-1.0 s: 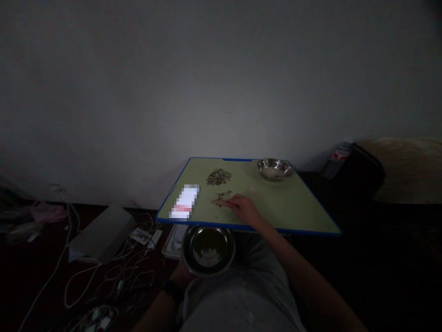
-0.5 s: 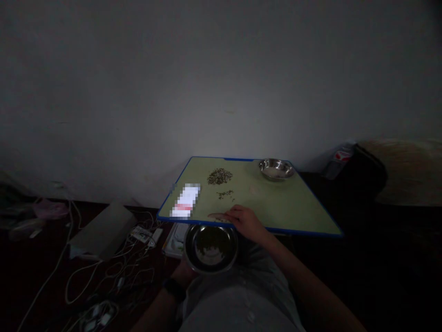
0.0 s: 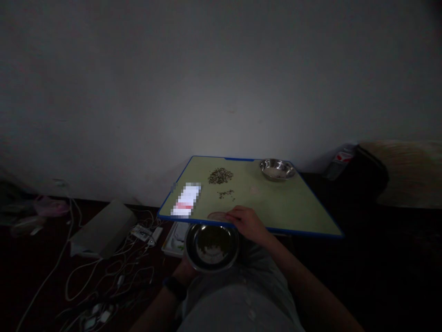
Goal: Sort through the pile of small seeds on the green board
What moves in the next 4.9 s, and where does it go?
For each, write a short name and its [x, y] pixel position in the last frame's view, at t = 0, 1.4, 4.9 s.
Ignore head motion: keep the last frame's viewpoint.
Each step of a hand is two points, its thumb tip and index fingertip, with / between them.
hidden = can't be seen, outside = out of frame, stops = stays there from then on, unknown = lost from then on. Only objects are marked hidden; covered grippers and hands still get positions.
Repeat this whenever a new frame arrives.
clear plastic spoon: [219, 217] [243, 199] [230, 191]
left hand: [214, 263]/[209, 244] [212, 265]/[203, 236] [212, 267]/[206, 235]
right hand: [227, 216]/[223, 220] [250, 201]/[246, 204] [235, 193]/[233, 196]

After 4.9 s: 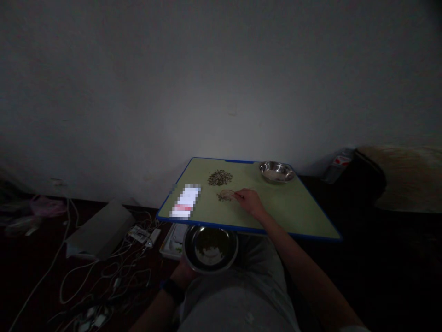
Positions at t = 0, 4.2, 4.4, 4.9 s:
clear plastic spoon: [229, 193] [235, 203] stops
left hand: [210, 269]/[204, 237] [214, 270]/[213, 257] [216, 271]/[213, 243] [215, 270]/[209, 238]
right hand: [234, 195]/[232, 198] [240, 206]/[238, 211] stops

